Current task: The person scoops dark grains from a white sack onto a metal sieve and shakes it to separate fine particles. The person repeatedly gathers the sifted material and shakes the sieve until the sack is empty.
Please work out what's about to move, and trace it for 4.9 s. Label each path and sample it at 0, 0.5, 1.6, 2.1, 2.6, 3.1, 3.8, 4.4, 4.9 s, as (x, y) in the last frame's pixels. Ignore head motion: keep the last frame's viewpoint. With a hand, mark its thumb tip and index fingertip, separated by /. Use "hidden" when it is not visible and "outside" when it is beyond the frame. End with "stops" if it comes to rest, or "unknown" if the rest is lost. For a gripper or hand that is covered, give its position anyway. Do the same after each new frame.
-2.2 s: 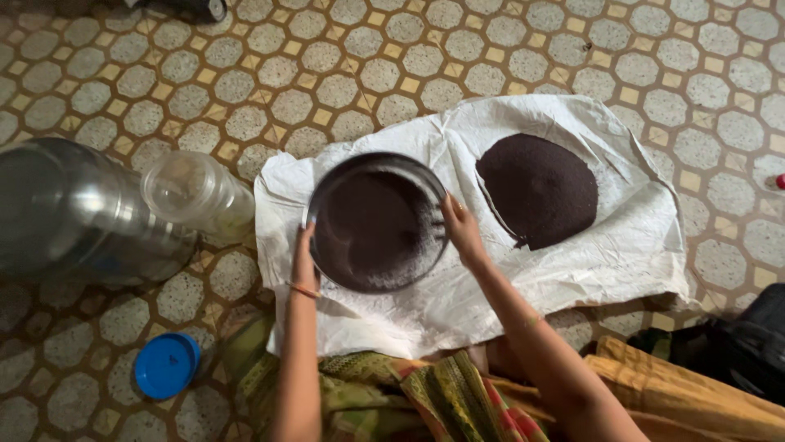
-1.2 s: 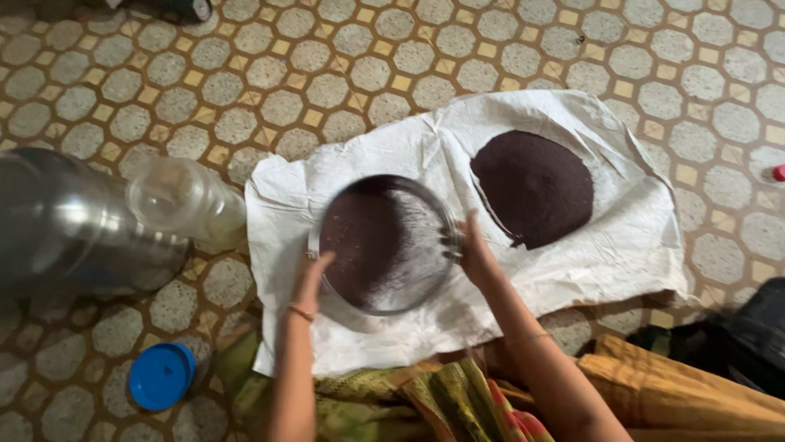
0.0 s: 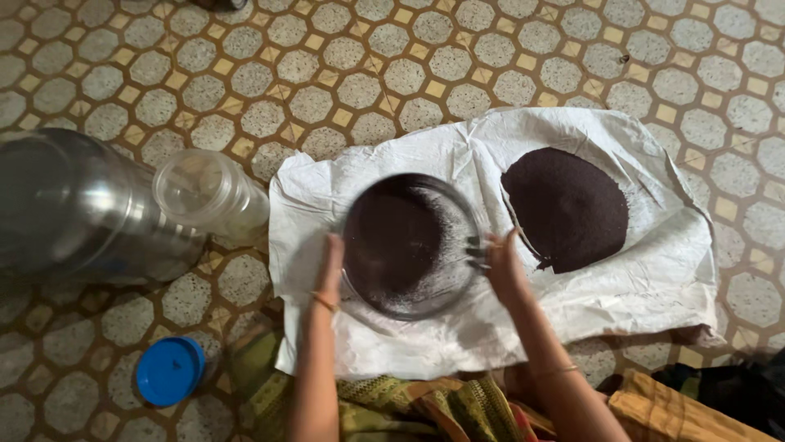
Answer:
round metal sieve: (410, 247) (432, 247) (420, 232) (396, 265) (411, 228) (416, 225) (419, 271) stops
left hand: (329, 238)/(333, 234) (364, 236)/(354, 226) (345, 240)/(336, 253) (294, 229)/(296, 218) (294, 235)/(324, 220) (294, 235)/(328, 222) (352, 230)/(363, 223) (360, 236)/(366, 224) (360, 236)/(367, 224)
right hand: (514, 229)/(477, 233) (517, 231)/(485, 236) (466, 258)/(486, 241) (470, 241)/(463, 240) (477, 232)/(469, 233) (485, 231)/(475, 232) (486, 249)/(472, 256) (412, 255)/(410, 246) (393, 254)/(382, 245)

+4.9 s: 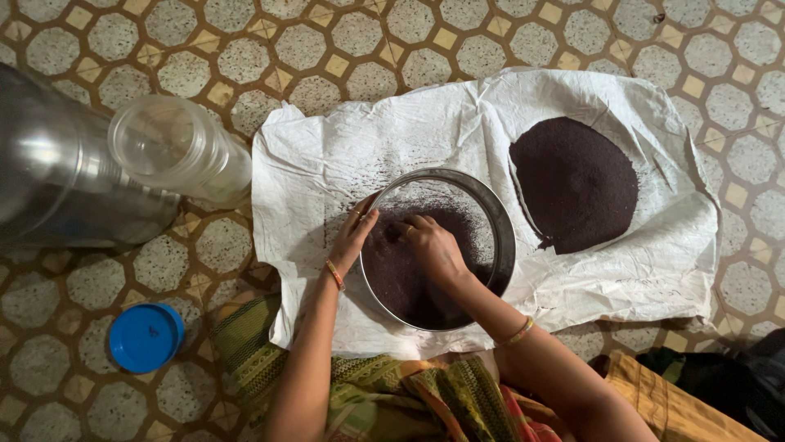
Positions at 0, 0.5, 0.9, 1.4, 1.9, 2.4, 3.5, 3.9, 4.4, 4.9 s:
right hand: (411, 236)/(399, 225) (413, 229)/(404, 227) (366, 190)/(362, 187) (380, 181)/(378, 176) (416, 242)/(425, 233) (415, 238)/(423, 232) (422, 205)/(425, 202) (428, 208)/(435, 204) (434, 231)/(438, 223) (409, 236)/(416, 229)

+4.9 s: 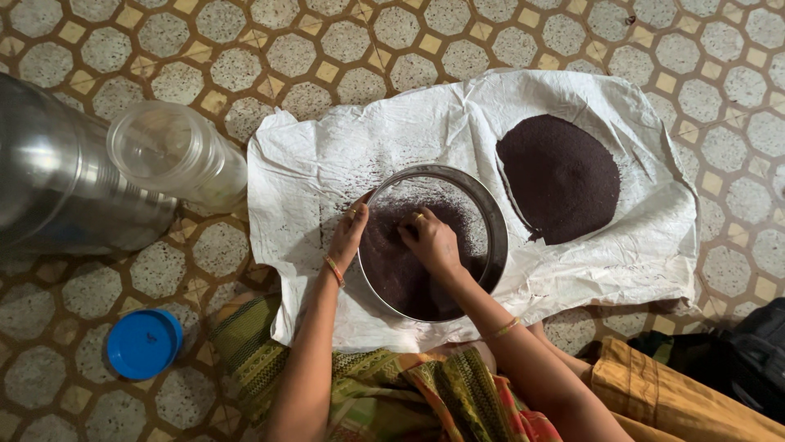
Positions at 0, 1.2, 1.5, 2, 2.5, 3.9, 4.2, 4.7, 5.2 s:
left hand: (364, 206)/(371, 194) (362, 210)/(367, 197) (363, 208)/(369, 197) (363, 209)/(374, 201) (363, 209)/(372, 195) (360, 210)/(367, 198) (358, 213)/(368, 204) (362, 212)/(371, 199) (359, 211)/(367, 221)
right hand: (401, 231)/(408, 224) (391, 195)/(389, 189) (398, 223)/(405, 216) (410, 219)/(419, 215) (377, 215)/(382, 209) (437, 238)/(432, 243) (424, 225)/(427, 218) (436, 220)/(442, 221) (417, 240)/(420, 237)

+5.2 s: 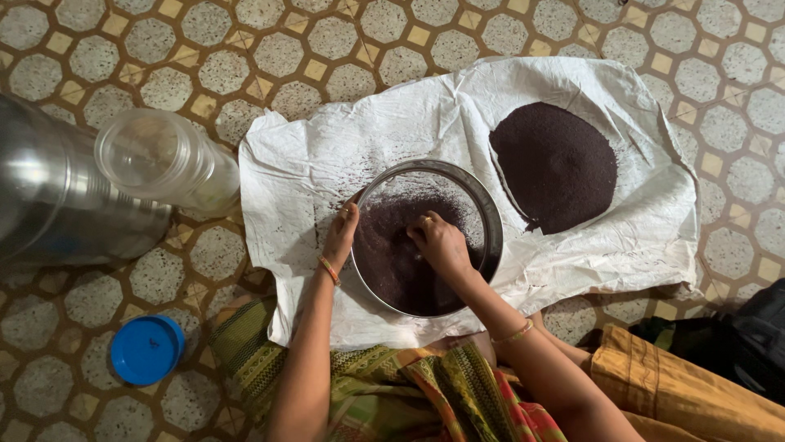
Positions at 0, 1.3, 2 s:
left hand: (353, 207)/(363, 216) (355, 209)/(361, 195) (357, 212)/(366, 198)
right hand: (411, 234)/(414, 230) (415, 250)/(413, 265) (412, 230)/(404, 241)

